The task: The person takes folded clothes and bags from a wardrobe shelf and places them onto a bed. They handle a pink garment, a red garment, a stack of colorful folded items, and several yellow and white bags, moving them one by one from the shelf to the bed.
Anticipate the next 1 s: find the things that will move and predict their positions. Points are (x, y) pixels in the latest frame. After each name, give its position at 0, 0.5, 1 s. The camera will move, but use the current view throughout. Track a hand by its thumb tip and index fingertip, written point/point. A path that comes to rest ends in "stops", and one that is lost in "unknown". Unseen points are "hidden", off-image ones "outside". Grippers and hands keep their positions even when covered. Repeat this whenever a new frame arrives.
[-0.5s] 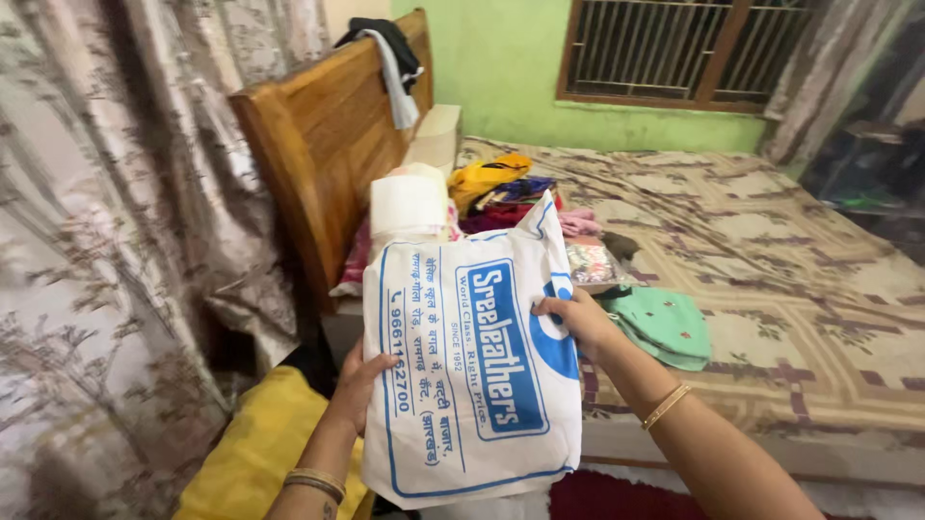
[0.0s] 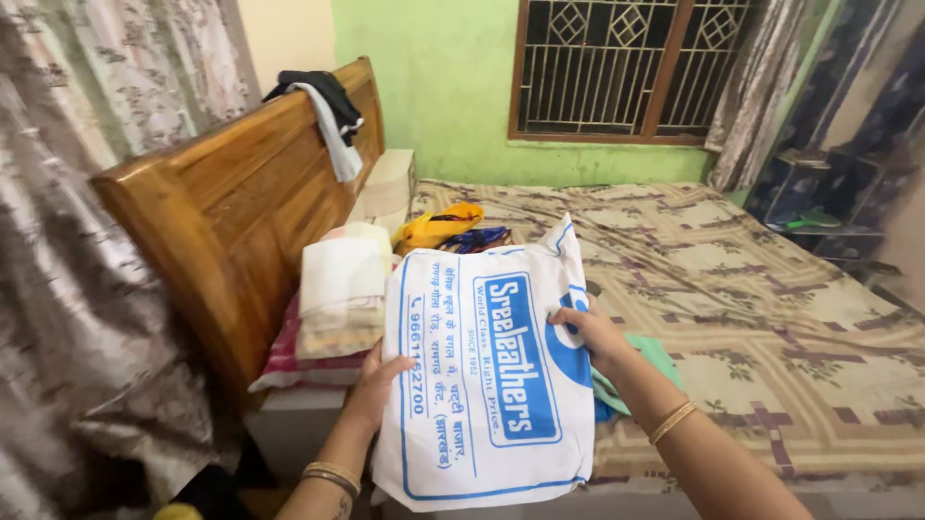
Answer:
white and blue Sreeleathers bag: (487, 373) (527, 330) (530, 300)
left hand: (411, 362)/(415, 334) (467, 314)/(469, 299) (480, 295)/(479, 286)
right hand: (553, 319)/(547, 311) (581, 294)/(577, 289) (569, 280)/(567, 272)

